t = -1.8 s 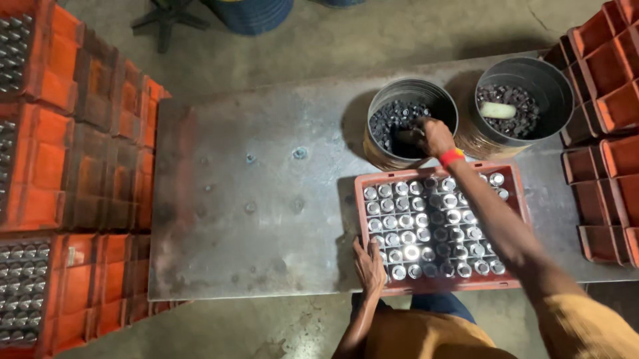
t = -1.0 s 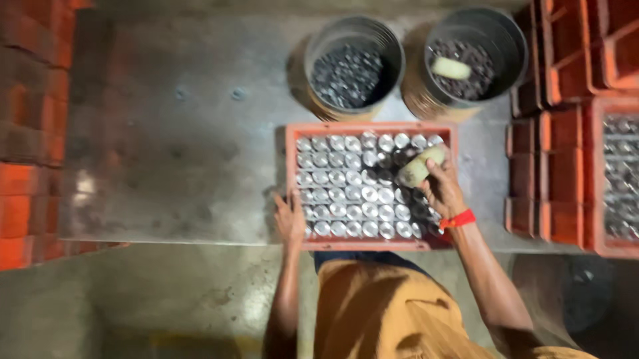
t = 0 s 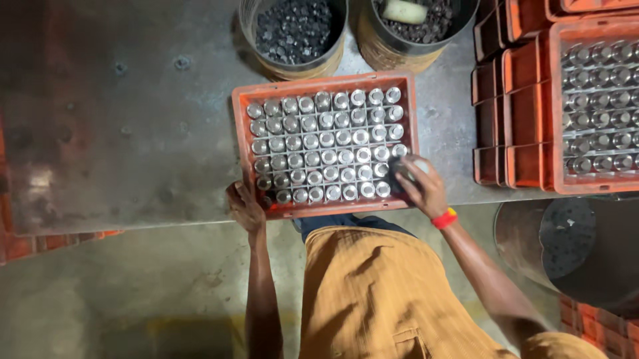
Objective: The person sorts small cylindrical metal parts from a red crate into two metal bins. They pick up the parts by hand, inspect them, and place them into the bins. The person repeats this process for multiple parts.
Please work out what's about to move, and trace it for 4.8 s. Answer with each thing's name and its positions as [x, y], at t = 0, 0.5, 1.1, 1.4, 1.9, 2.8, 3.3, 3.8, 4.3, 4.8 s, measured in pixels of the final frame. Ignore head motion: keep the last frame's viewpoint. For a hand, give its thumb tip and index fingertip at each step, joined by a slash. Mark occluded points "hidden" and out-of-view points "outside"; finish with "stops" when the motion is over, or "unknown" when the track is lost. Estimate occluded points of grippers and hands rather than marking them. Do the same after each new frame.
pale greenish plastic cylinder tool: [409, 171] [435, 126] [428, 77] [421, 72] [395, 111] [394, 164] [413, 179] [382, 170] [395, 121] [392, 95]
left hand: [238, 186]/[238, 183] [239, 185]/[241, 183] [239, 186]/[240, 185] [241, 185]/[240, 184] [244, 184]/[243, 183] [241, 184]/[242, 183] [243, 183]/[244, 182] [245, 181]/[247, 179] [248, 178]/[246, 178] [251, 178]/[248, 178]
right hand: [407, 173]/[416, 160] [416, 132]/[431, 118] [411, 85]/[428, 64] [405, 78]/[421, 55] [389, 113]/[396, 94] [393, 164]/[403, 150] [400, 187]/[414, 176] [378, 175]/[382, 162] [383, 135]/[396, 114] [379, 100]/[390, 76]

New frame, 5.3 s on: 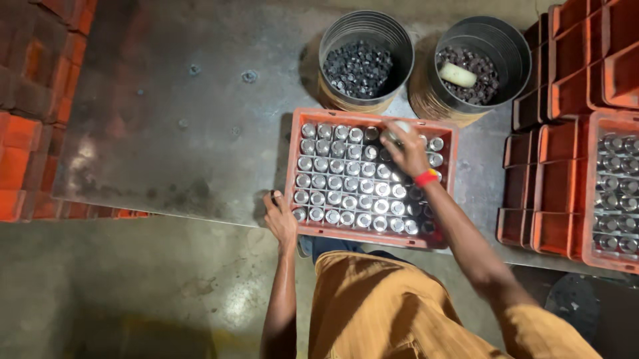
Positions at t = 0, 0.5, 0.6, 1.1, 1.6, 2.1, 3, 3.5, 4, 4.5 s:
pale greenish plastic cylinder tool: [396, 133] [394, 126] [383, 144] [403, 152] [402, 170] [401, 187] [394, 209] [364, 213] [371, 186] [360, 207]
left hand: [278, 193]/[274, 192] [280, 193]/[276, 192] [280, 193]/[276, 192] [280, 191]/[276, 191] [281, 189]/[278, 189] [284, 188]/[280, 188] [286, 186]/[280, 187] [287, 186]/[282, 187] [298, 189]/[293, 191] [312, 188]/[303, 185]
right hand: [392, 133]/[403, 115] [381, 134]/[391, 115] [377, 147]/[382, 131] [393, 159]/[403, 143] [394, 178]/[405, 160] [395, 198]/[402, 179] [381, 223]/[384, 209] [361, 224]/[358, 211] [365, 199]/[374, 182] [352, 218]/[354, 204]

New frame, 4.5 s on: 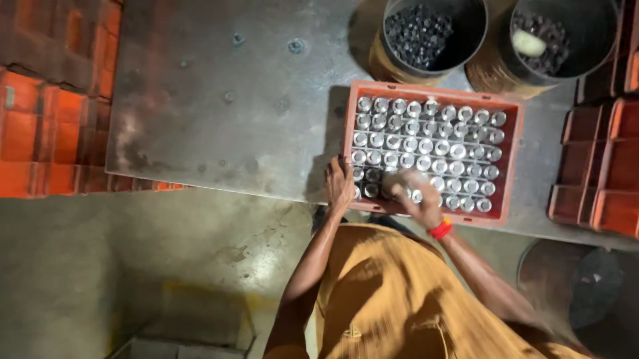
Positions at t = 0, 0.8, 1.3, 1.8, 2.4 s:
pale greenish plastic cylinder tool: [401, 182] [406, 141] [433, 135] [411, 118] [410, 99]
right hand: [391, 193]/[395, 179] [403, 145]/[411, 131] [419, 143]/[435, 128] [400, 127]/[406, 106] [401, 109]/[407, 88]

